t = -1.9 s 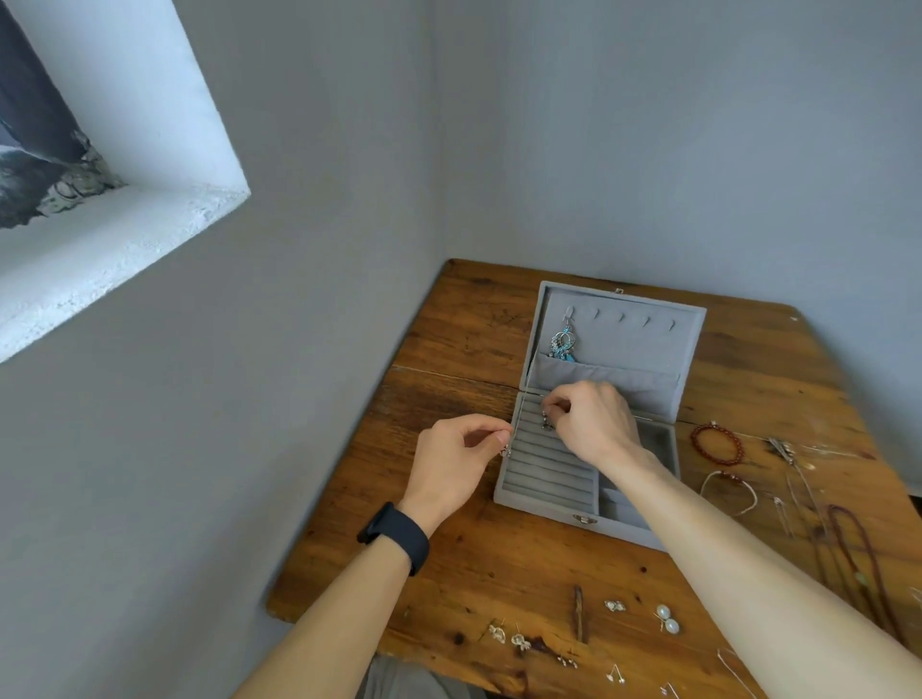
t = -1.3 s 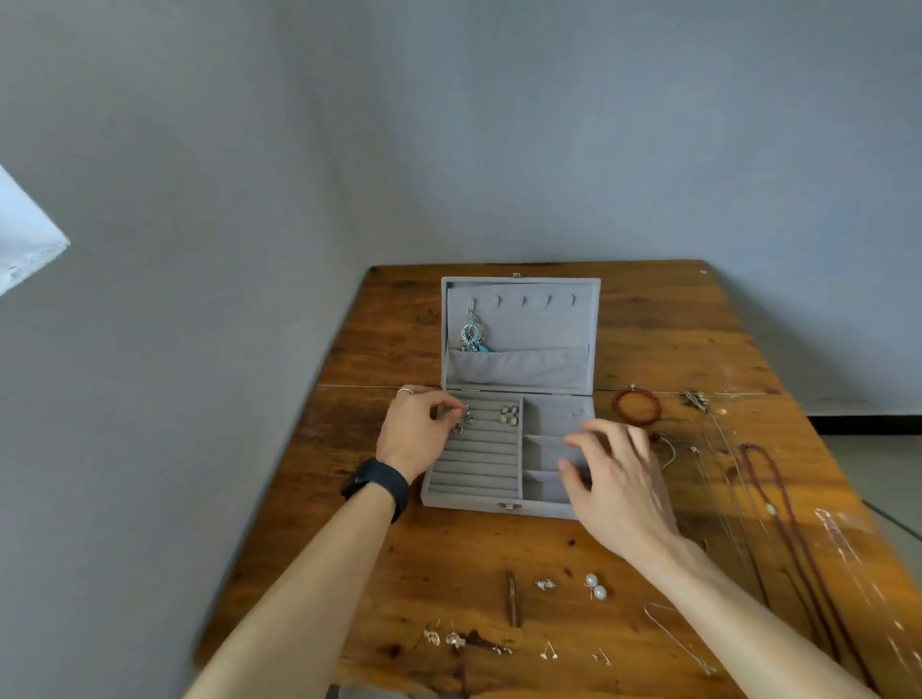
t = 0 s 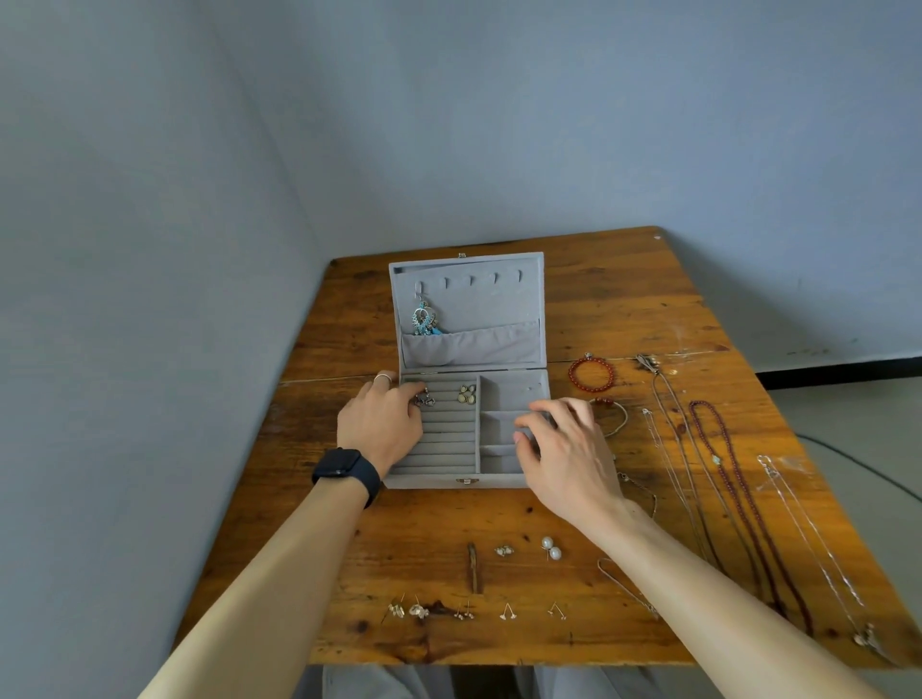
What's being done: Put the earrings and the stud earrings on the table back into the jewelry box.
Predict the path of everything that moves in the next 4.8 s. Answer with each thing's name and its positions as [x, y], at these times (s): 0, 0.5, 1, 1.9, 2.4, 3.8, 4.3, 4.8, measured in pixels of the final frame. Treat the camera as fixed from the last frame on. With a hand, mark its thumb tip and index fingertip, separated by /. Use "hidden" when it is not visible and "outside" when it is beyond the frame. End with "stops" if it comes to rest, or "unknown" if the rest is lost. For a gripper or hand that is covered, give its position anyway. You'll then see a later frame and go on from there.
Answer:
gold flower stud earring: [418, 611] [418, 611] [418, 611] [451, 523] [472, 426] [472, 417] stops
gold flower stud earring: [396, 610] [396, 610] [396, 610] [373, 546] [370, 479] [375, 457] [462, 417] [466, 416]
left hand: [407, 400]/[421, 380] [392, 428]/[406, 398] [387, 608]/[402, 567] [368, 553]/[375, 538] [368, 482]/[366, 468] [373, 462]/[374, 449] [459, 414]/[463, 409] [460, 408]/[467, 399]
right hand: [524, 437]/[527, 427] [529, 463]/[523, 440] [454, 633]/[452, 595] [455, 537]/[447, 526] [475, 424]/[470, 415] [478, 401]/[471, 409] [526, 463]/[522, 455] [527, 462]/[522, 463]

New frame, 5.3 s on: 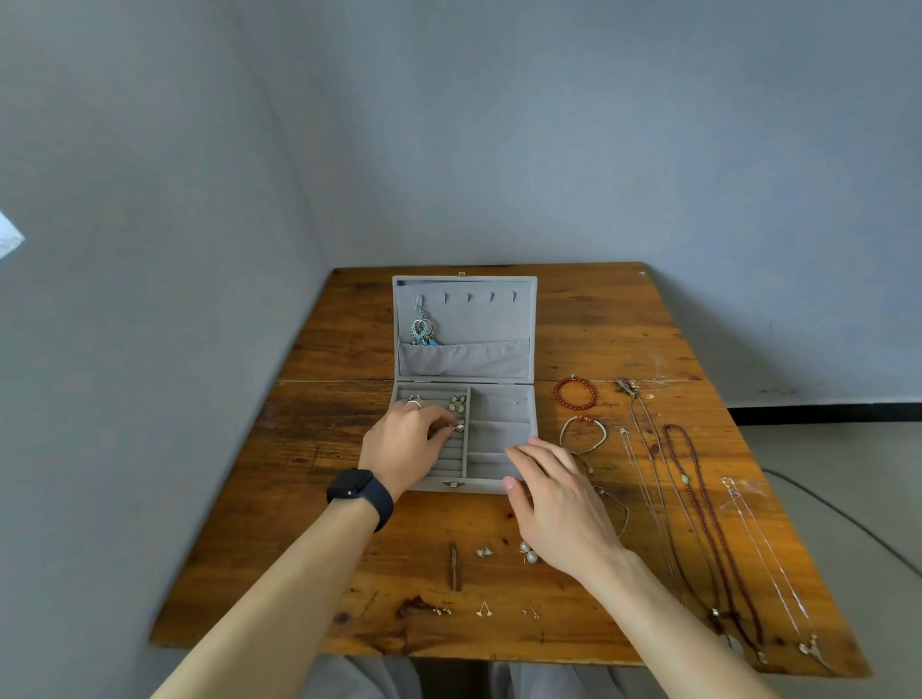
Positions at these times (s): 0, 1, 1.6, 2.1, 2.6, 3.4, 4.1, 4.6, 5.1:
large pearl stud earring: [524, 548] [524, 548] [528, 544] [421, 472] [416, 418] [422, 422] stops
large pearl stud earring: [532, 556] [532, 556] [533, 553] [497, 511] [439, 417] [426, 420] [430, 424] stops
left hand: [448, 422]/[453, 412] [515, 530]/[518, 499] [526, 537]/[530, 518] [418, 475]/[420, 467] [415, 412]/[415, 401] [418, 412]/[423, 399] [418, 418]/[420, 404] [402, 492]/[410, 463] [476, 548]/[476, 517]
right hand: [510, 478]/[511, 448] [539, 568]/[547, 546] [531, 557]/[535, 547] [498, 516]/[497, 511] [441, 420]/[436, 411] [424, 415]/[422, 405] [428, 421]/[430, 405] [505, 502]/[499, 487] [494, 556]/[491, 532]

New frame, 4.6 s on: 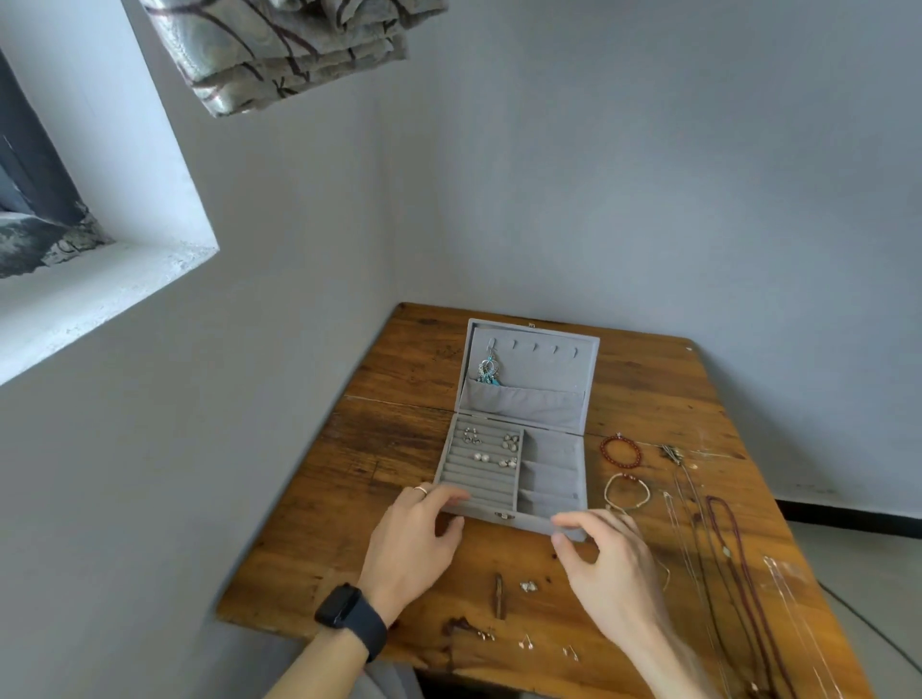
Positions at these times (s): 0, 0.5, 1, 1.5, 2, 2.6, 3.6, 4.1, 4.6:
small crystal stud earring: [524, 587] [527, 586] [466, 556] hidden hidden hidden [456, 454] stops
small crystal stud earring: [533, 587] [534, 588] [534, 579] [489, 472] [461, 456] stops
left hand: [461, 515]/[471, 489] [524, 580]/[525, 552] [464, 556]/[467, 551] [387, 529]/[387, 528] [385, 524]/[387, 522] [384, 522]/[387, 518] [446, 434]/[453, 438] [453, 461]/[457, 446] [452, 463]/[456, 442]
right hand: [556, 541]/[552, 526] [539, 592]/[538, 569] [537, 587]/[533, 577] [490, 478]/[484, 476] [457, 450]/[459, 447] [476, 453]/[475, 443] [530, 520]/[537, 498] [529, 525]/[535, 493] [532, 527]/[540, 490]

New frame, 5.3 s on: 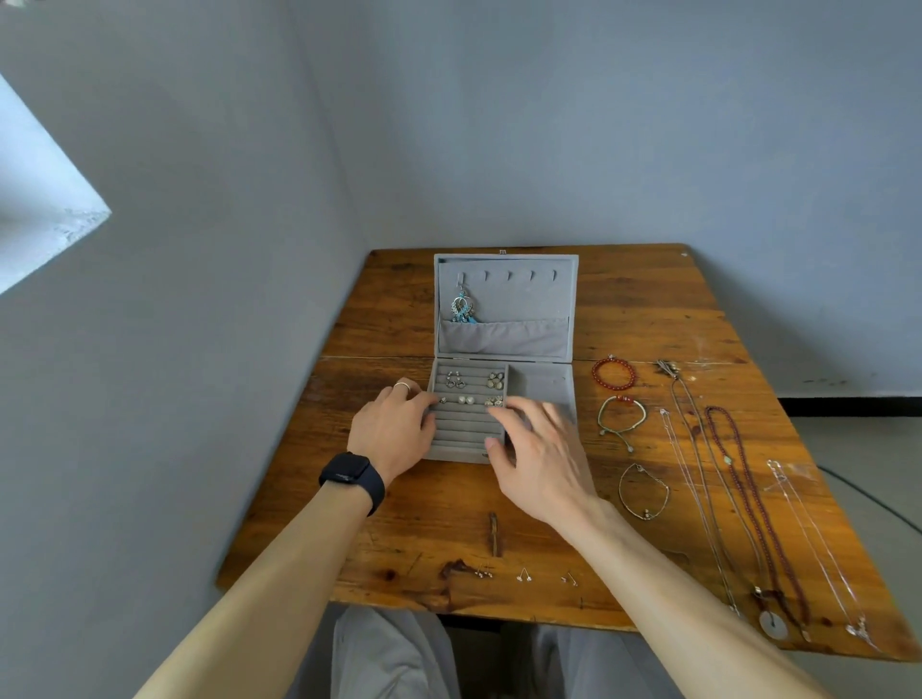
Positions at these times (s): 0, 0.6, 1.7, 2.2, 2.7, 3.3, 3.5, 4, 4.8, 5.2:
tiny gold stud earring: hidden hidden [476, 575] [478, 577] [393, 503] hidden hidden hidden [438, 412] [446, 425]
tiny gold stud earring: hidden hidden [486, 577] [486, 579] [477, 512] [435, 425] [439, 425] [432, 427] hidden hidden
left hand: [431, 410]/[435, 391] [428, 413]/[433, 395] [449, 550]/[459, 526] [475, 571]/[479, 558] [387, 503]/[391, 498] [361, 492]/[367, 490] [361, 493]/[368, 492] [363, 494]/[369, 492] [436, 411]/[438, 412] [446, 422]/[444, 423]
right hand: [491, 438]/[493, 407] [441, 422]/[448, 400] [505, 566]/[502, 541] [491, 586]/[490, 566] [484, 509]/[480, 506] [433, 422]/[432, 418] [439, 419]/[437, 420] [425, 422]/[433, 422] [523, 463]/[523, 448] [522, 469]/[524, 448]

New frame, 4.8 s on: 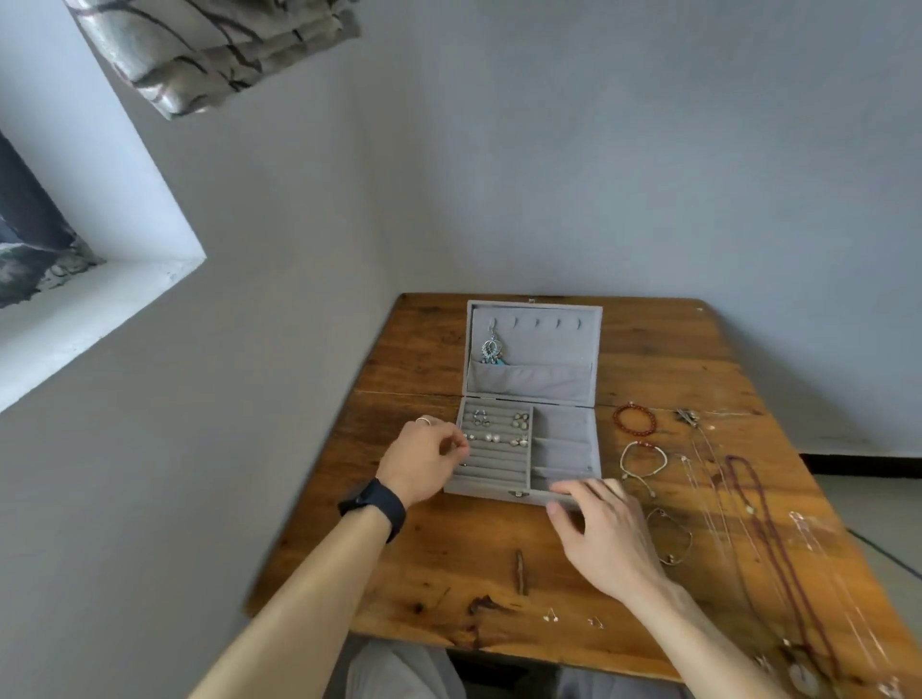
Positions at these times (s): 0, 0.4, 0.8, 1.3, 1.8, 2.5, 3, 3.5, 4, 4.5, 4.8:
tiny pearl stud earring: [546, 618] [546, 618] [546, 618] [546, 618] [546, 618] [546, 618] [536, 606] [525, 594] [435, 531] stops
tiny pearl stud earring: [555, 618] [555, 618] [555, 618] [555, 618] [555, 618] [555, 618] [550, 617] [564, 588] [500, 466] stops
left hand: [467, 447]/[468, 448] [475, 459]/[473, 459] [473, 457]/[472, 454] [460, 479]/[469, 459] [480, 489]/[466, 467] [467, 483]/[474, 453] [523, 603]/[530, 572] [521, 590]/[522, 579] [429, 536]/[430, 534] stops
right hand: [551, 501]/[550, 488] [550, 508]/[551, 487] [550, 509]/[552, 488] [552, 513]/[554, 489] [552, 511]/[553, 487] [580, 575]/[571, 556] [561, 629]/[560, 610] [573, 599]/[567, 591] [502, 465]/[499, 463] [490, 458]/[489, 448] [497, 456]/[491, 454]

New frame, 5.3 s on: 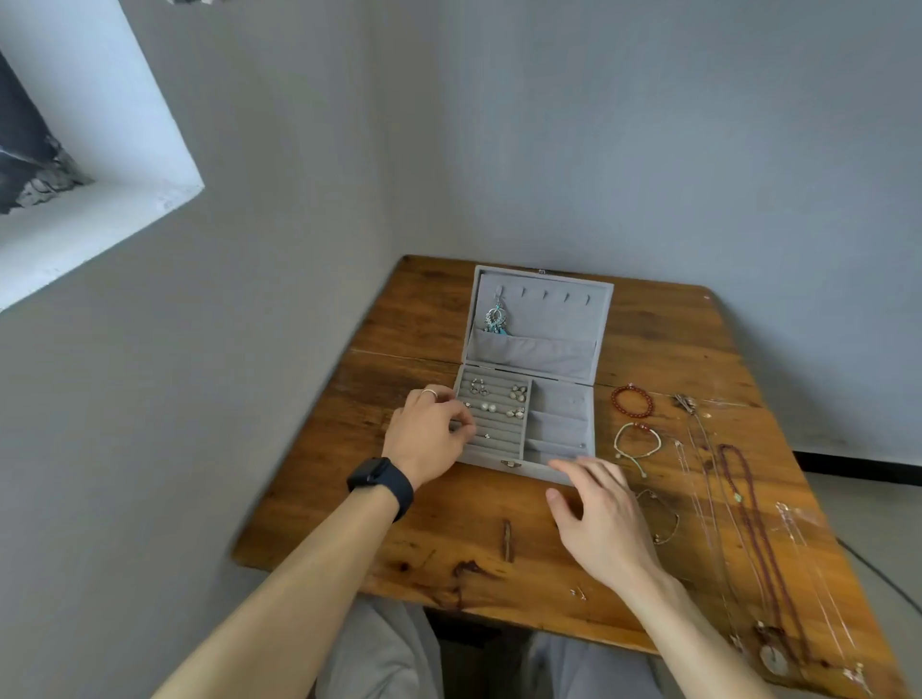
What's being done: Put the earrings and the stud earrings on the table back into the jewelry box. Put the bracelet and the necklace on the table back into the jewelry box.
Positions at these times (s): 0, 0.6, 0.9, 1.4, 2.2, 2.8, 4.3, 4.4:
thin silver stud earring: [572, 592] [572, 592] [572, 592] [572, 592] [572, 592] [553, 585] hidden hidden
left hand: [472, 425]/[471, 425] [486, 430]/[484, 428] [471, 440]/[481, 434] [475, 442]/[482, 431] [566, 597]/[567, 568] [549, 586]/[548, 574] [613, 512]/[619, 498] [624, 498]/[631, 484]
right hand: [552, 490]/[550, 462] [554, 492]/[552, 459] [555, 495]/[554, 458] [556, 497]/[554, 458] [596, 624]/[599, 595] [580, 604]/[582, 598] [652, 615]/[658, 615] [654, 619]/[659, 622]

